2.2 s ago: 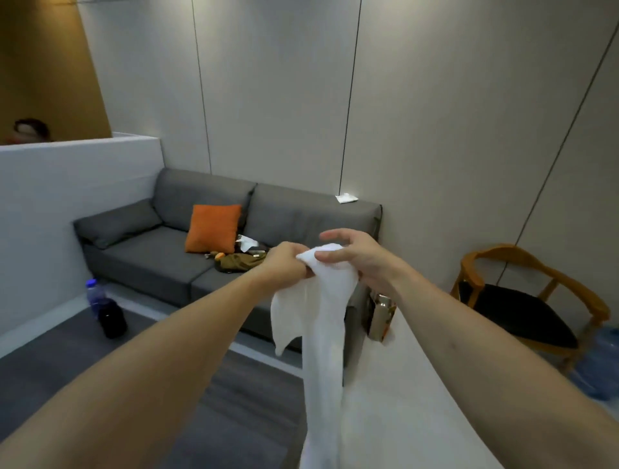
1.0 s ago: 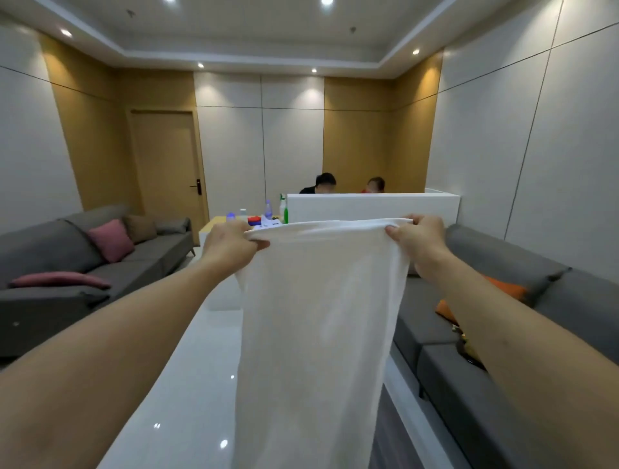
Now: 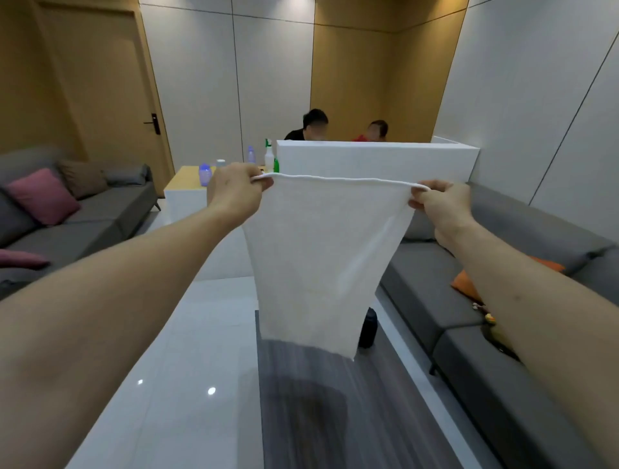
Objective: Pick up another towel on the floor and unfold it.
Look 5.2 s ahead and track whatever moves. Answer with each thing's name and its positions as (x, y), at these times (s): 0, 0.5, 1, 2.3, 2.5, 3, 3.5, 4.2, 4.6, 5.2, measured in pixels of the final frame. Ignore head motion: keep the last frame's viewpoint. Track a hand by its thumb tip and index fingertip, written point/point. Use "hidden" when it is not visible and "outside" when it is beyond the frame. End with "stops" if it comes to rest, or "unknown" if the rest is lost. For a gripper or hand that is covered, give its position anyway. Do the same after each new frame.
white towel: (319, 259) (398, 398) outside outside outside outside outside hidden hidden hidden
left hand: (267, 176)/(263, 183) (314, 393)/(314, 401) outside outside outside outside outside unknown
right hand: (413, 190)/(413, 188) (462, 384)/(451, 370) outside outside outside outside outside unknown

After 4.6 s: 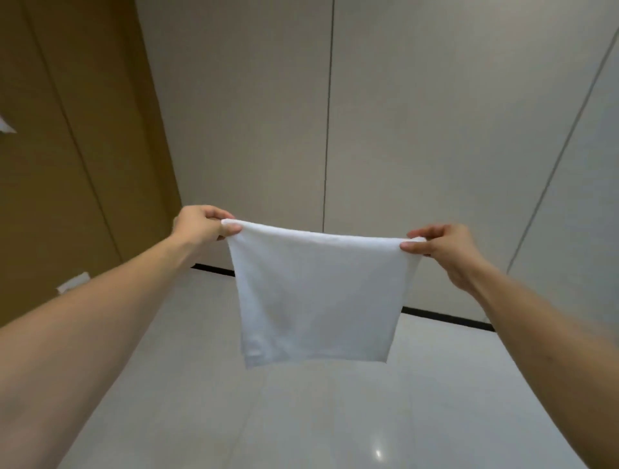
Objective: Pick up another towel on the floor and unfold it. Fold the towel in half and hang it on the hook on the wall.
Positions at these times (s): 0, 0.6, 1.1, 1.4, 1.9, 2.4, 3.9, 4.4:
white towel: (319, 295) (132, 228) (46, 203) (19, 192) outside outside outside hidden
left hand: (242, 227)/(234, 222) (36, 180)/(37, 176) outside outside outside outside outside (120, 198)/(128, 192)
right hand: (399, 248)/(407, 238) (195, 173)/(191, 170) (64, 145)/(72, 158) (31, 160)/(42, 163) outside outside outside/(8, 192) (130, 207)/(146, 199)

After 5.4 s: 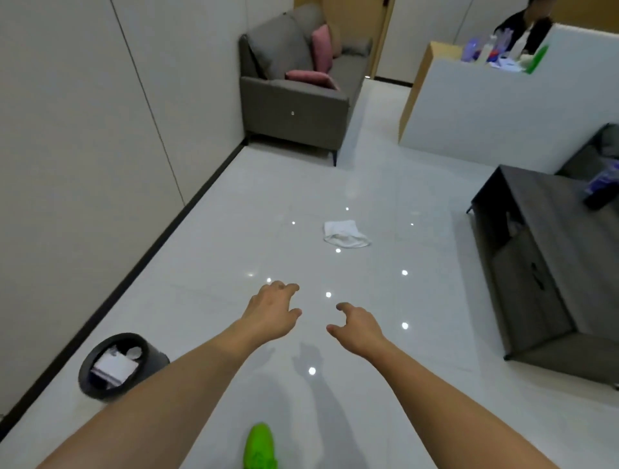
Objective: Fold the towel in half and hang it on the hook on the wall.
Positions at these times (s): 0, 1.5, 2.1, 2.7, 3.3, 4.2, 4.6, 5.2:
white towel: (345, 234) (345, 234) (347, 233) (352, 192) (471, 125) outside outside outside
left hand: (299, 308)/(294, 284) (323, 184)/(321, 186) (317, 220)/(315, 222) (358, 178)/(358, 180) (495, 92)/(494, 90) outside outside outside
right hand: (327, 326)/(339, 305) (336, 194)/(336, 199) (326, 232)/(326, 232) (367, 182)/(369, 180) (488, 90)/(494, 99) outside outside outside

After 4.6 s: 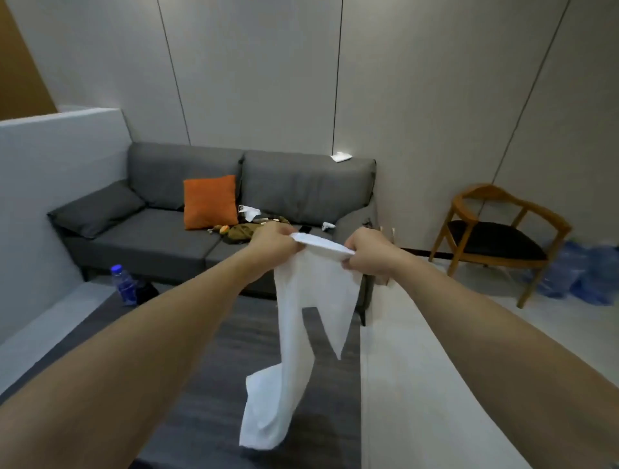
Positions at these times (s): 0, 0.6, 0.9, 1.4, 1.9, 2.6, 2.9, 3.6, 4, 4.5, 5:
white towel: (302, 314) (287, 266) (191, 283) (26, 273) (97, 258) (260, 347) (289, 374) (238, 365) (220, 377) (218, 387) (243, 377)
left hand: (302, 240)/(305, 246) (241, 193)/(245, 205) (76, 206)/(86, 215) outside outside (276, 396)/(280, 398) (332, 439)/(341, 443) (189, 399)/(194, 406) (177, 422)/(172, 435) (243, 449)/outside (252, 455)/outside
right hand: (344, 262)/(349, 266) (273, 241)/(270, 234) (220, 246)/(222, 248) (51, 171)/(76, 181) (137, 209)/(139, 211) (305, 317)/(309, 318) (350, 344)/(355, 345) (240, 322)/(242, 323) (232, 329)/(232, 330) (280, 363)/(282, 362) (280, 334)/(281, 337)

